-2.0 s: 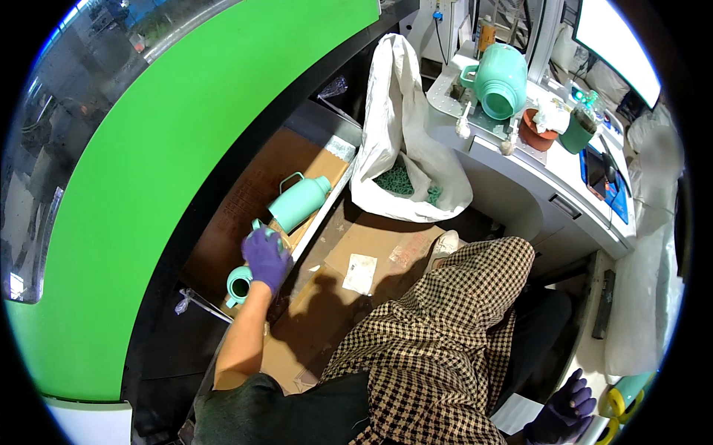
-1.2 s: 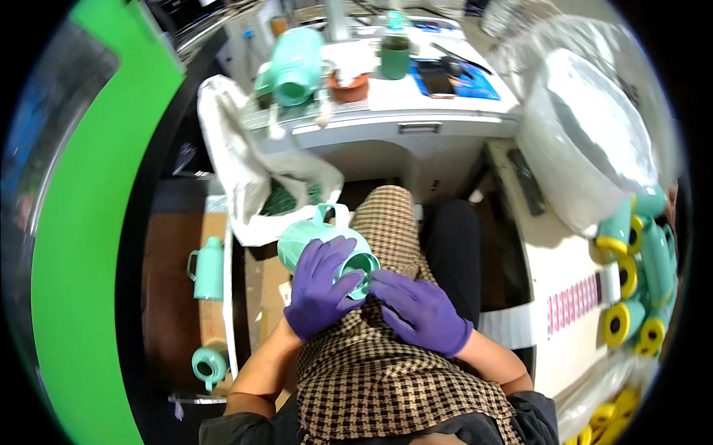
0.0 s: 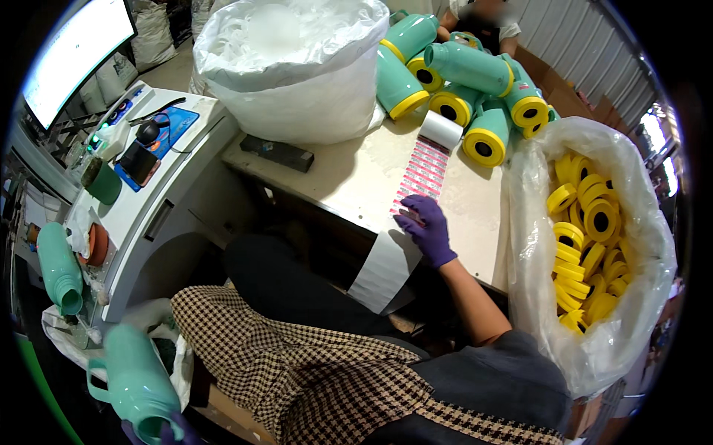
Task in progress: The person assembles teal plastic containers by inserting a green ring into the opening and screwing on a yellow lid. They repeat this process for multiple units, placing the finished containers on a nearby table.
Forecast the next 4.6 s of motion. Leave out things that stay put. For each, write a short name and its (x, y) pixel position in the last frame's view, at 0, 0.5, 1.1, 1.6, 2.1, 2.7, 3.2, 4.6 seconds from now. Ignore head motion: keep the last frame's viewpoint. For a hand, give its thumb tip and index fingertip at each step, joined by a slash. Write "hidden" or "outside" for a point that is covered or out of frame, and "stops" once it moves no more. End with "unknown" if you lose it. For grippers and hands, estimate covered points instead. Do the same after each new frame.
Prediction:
teal plastic jug: (138, 378) (238, 307) (244, 325) (244, 323) (239, 322) (191, 392) (180, 394) (169, 394)
small red and white sticker: hidden hidden (244, 258) (230, 286) (228, 280) hidden hidden hidden
left hand: (162, 410)/(150, 410) (279, 392)/(280, 380) (281, 374)/(298, 359) (289, 377)/(310, 364) (287, 385)/(293, 371) (231, 394)/(207, 388) (219, 380)/(169, 377) (237, 377)/(201, 355)
right hand: (400, 218)/(403, 204) (388, 219)/(392, 214) (255, 247)/(256, 247) (227, 276)/(234, 273) (233, 240)/(235, 201) (316, 33)/(314, 21) (223, 125)/(238, 117) (244, 379)/(220, 378)

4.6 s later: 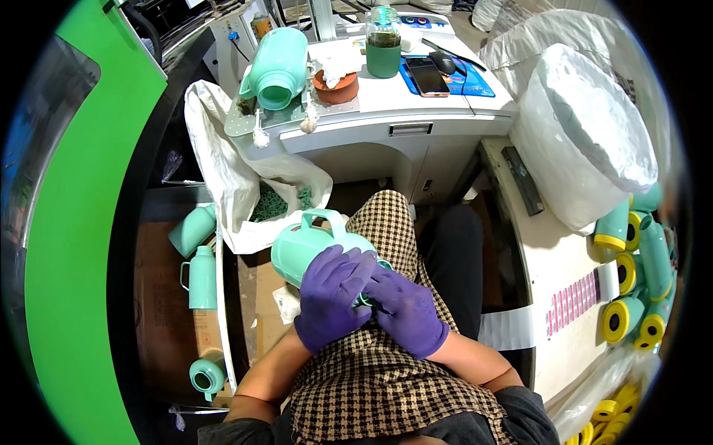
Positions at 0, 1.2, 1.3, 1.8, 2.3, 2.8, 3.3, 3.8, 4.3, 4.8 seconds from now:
teal plastic jug: (317, 254) (192, 258) (190, 259) (248, 68) (282, 61) (272, 68) stops
teal plastic jug: (278, 68) (278, 68) (276, 67) (471, 198) (484, 290) (422, 325) (375, 264) (375, 223) (426, 266) (396, 257)
yellow screw lid: hidden hidden hidden hidden hidden hidden hidden hidden (580, 250) (531, 246)
left hand: (367, 295)/(373, 254) (178, 312)/(159, 299) (182, 318)/(172, 300) (269, 126)/(234, 107) (302, 94)/(264, 74) (432, 357)/(467, 251) (329, 213)/(330, 182) (329, 247)/(316, 216) (326, 246)/(347, 235) (304, 252)/(321, 246)
right hand: (373, 302)/(363, 284) (287, 121)/(277, 73) (280, 93)/(271, 59) (543, 233)/(553, 213) (565, 304)/(558, 299) (447, 284)/(459, 214) (604, 355)/(611, 347) (587, 432)/(598, 429) (537, 287)/(555, 229) (493, 288)/(509, 233)

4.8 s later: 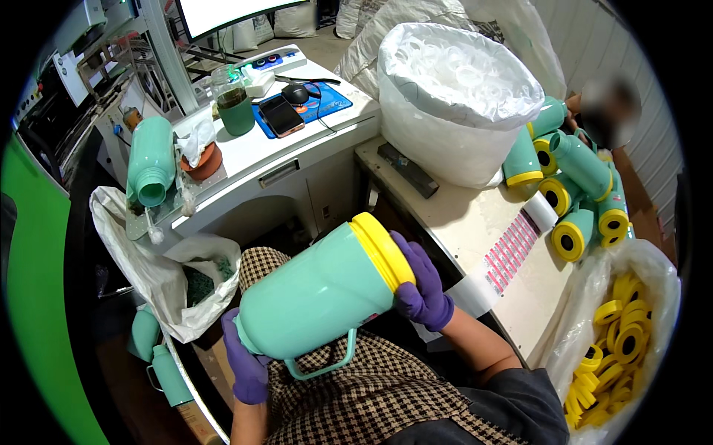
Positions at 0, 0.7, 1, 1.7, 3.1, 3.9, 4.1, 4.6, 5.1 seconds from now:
teal plastic jug: (314, 293) (321, 297) (311, 308) (312, 302) hidden (580, 281) stops
teal plastic jug: hidden hidden hidden hidden outside (243, 361) (249, 355) (254, 350) (230, 331)
yellow screw lid: (383, 253) (395, 252) (400, 238) (380, 248) hidden (610, 273) stops
left hand: (232, 319)/(245, 308) (233, 327)/(244, 318) (220, 328)/(233, 316) (227, 343)/(220, 318) outside (251, 389)/(217, 358) (265, 371)/(227, 339) (272, 361)/(234, 333) (264, 339)/(219, 310)
right hand: (399, 289)/(396, 233) (416, 263)/(415, 221) (418, 262)/(420, 217) (404, 265)/(376, 241) (484, 218)/(482, 206) (450, 264)/(447, 250) (489, 216)/(494, 201) (465, 81)/(468, 72) (326, 283)/(330, 271)

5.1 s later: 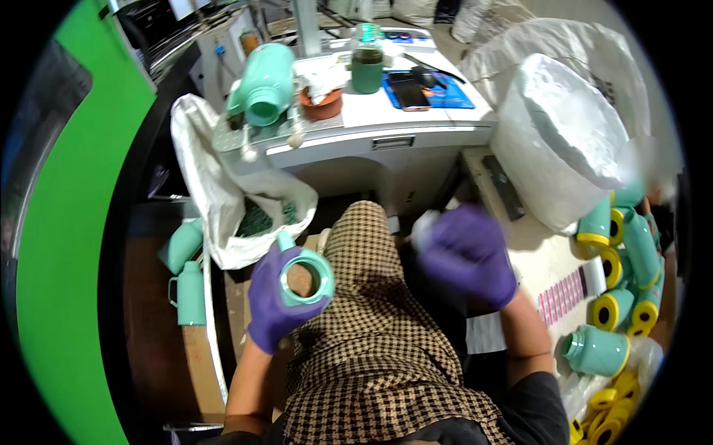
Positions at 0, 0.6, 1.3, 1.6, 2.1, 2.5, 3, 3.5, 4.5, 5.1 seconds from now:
teal plastic jug: (266, 83) (266, 83) (266, 83) (266, 83) (266, 83) (266, 83) (266, 83) (264, 129) (433, 321) (422, 318)
teal plastic jug: (303, 276) (295, 275) (377, 271) (390, 270) (389, 272) (387, 277) (299, 276) (159, 205) (259, 79) (277, 79)
small red and white sticker: hidden hidden hidden (535, 309) (469, 263) (417, 248) hidden hidden hidden hidden
left hand: (326, 295)/(293, 252) (350, 306)/(338, 260) (347, 337)/(358, 339) (361, 339)/(371, 342) (352, 326)/(379, 340) (366, 342)/(385, 348) (250, 330)/(226, 311) (172, 283)/(148, 269) (284, 119)/(253, 96) (372, 304)/(389, 240)
right hand: (427, 259)/(436, 249) (346, 310)/(329, 301) (530, 310)/(539, 304) (532, 316)/(538, 316) (482, 265)/(480, 263) (422, 244)/(427, 243) (364, 167)/(358, 137) (307, 182)/(296, 170) (463, 330)/(471, 311) (432, 335)/(446, 280)

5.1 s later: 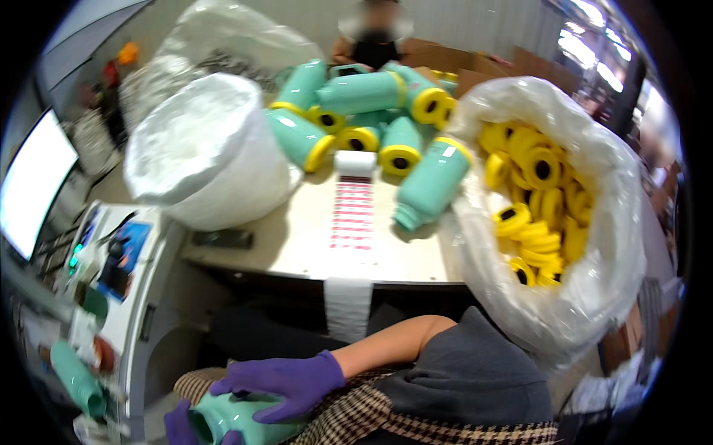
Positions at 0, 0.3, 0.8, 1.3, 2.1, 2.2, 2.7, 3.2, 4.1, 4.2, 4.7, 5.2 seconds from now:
teal plastic jug: (243, 418) (247, 400) (237, 390) (238, 381) (208, 404) (212, 401) (237, 392) (231, 362) (241, 358) (239, 359) (234, 350) (293, 270)
teal jug with yellow lid: (362, 91) (362, 91) (362, 91) (362, 91) (362, 91) (362, 91) (362, 91) (362, 91) (350, 223) (362, 173) (425, 103) (425, 103)
yellow screw lid: hidden hidden hidden (242, 231) (229, 336) (231, 334) (280, 343) (269, 296) (251, 297) (248, 298) (244, 292) (344, 202)
left hand: (230, 434)/(186, 401) (184, 424)/(158, 406) (200, 434)/(187, 419) outside/(200, 433) outside outside (200, 440)/(202, 426) (232, 436)/(202, 426) (252, 425)/(233, 425) (249, 427)/(229, 425) (244, 416)/(222, 418) (267, 388)/(219, 372)
right hand: (263, 417)/(219, 389) (368, 193)/(366, 187) (535, 192)/(539, 188) (260, 247)/(242, 198) (256, 344)/(227, 319) (258, 341)/(229, 318) (261, 314)/(230, 274) (284, 335)/(255, 285) (399, 223)/(411, 198) (411, 200)/(409, 179) (354, 210)/(346, 193) (363, 228)/(356, 213)

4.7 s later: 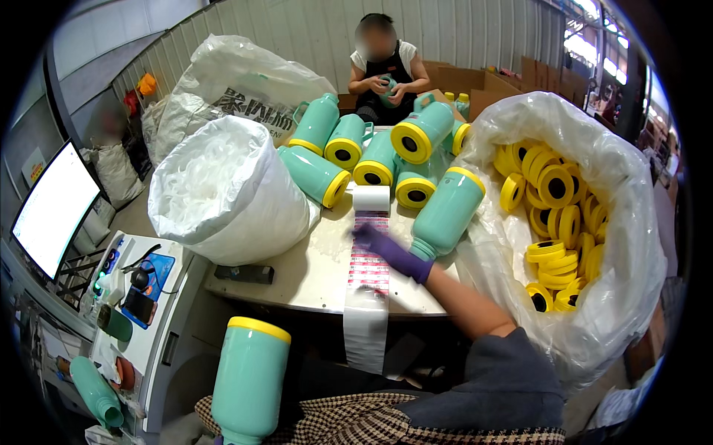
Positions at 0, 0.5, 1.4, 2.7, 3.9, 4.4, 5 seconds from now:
teal plastic jug: (250, 382) (301, 309) hidden hidden hidden hidden hidden
yellow screw lid: (260, 328) (350, 240) hidden hidden hidden hidden hidden
small teal plastic scrap: hidden hidden hidden outside (270, 404) hidden hidden
left hand: (259, 442)/(238, 443) (277, 417)/(233, 402) outside outside outside outside outside
right hand: (361, 246)/(353, 229) (370, 265)/(363, 250) (308, 281)/(298, 280) outside (275, 404)/(276, 412) outside (184, 195)/(180, 188)

